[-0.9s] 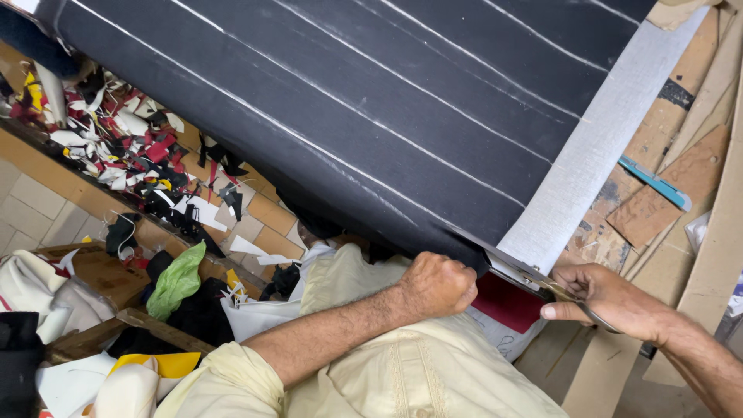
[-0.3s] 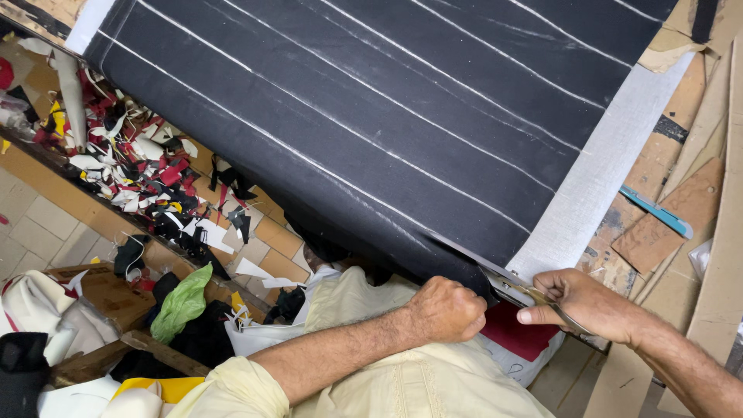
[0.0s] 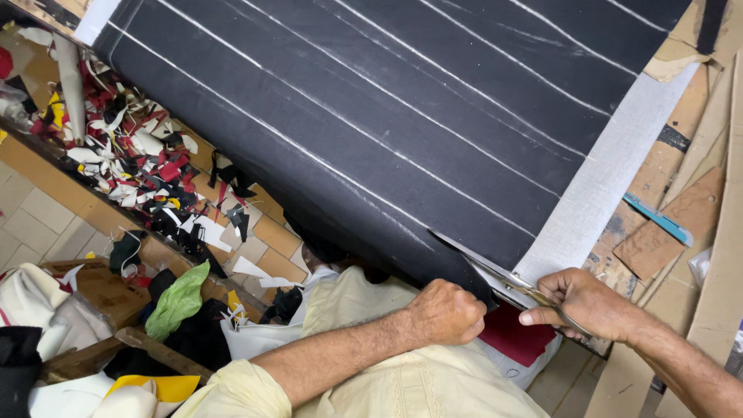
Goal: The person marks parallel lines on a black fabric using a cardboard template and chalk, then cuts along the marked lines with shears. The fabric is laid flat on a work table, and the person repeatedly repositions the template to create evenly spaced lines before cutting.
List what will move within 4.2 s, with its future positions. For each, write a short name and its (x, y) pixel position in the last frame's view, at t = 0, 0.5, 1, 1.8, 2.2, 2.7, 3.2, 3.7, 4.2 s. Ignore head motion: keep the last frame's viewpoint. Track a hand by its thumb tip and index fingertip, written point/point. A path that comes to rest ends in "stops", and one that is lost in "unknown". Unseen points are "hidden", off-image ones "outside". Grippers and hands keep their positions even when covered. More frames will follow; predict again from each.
large metal shears: (518, 286) (506, 276) (496, 270) (499, 282) (501, 308) (468, 255) (465, 252) (447, 244) (420, 230)
black fabric with chalk lines: (383, 122) (380, 126) (383, 121) (381, 126) (378, 127) (383, 122) (380, 115) (370, 88) (365, 81)
left hand: (476, 315)/(460, 318) (475, 318)/(461, 320) (474, 322)/(461, 322) (462, 342)/(439, 343) (450, 342)/(425, 342) (452, 344)/(429, 343) (450, 338)/(437, 332) (381, 270)/(363, 275) (322, 194)/(329, 212)
right hand: (519, 317)/(554, 317) (498, 301)/(532, 301) (494, 294)/(523, 300) (514, 292)/(534, 317) (516, 326)/(523, 356) (465, 281)/(492, 284) (462, 279)/(495, 276) (441, 276)/(476, 272) (414, 267)/(456, 259)

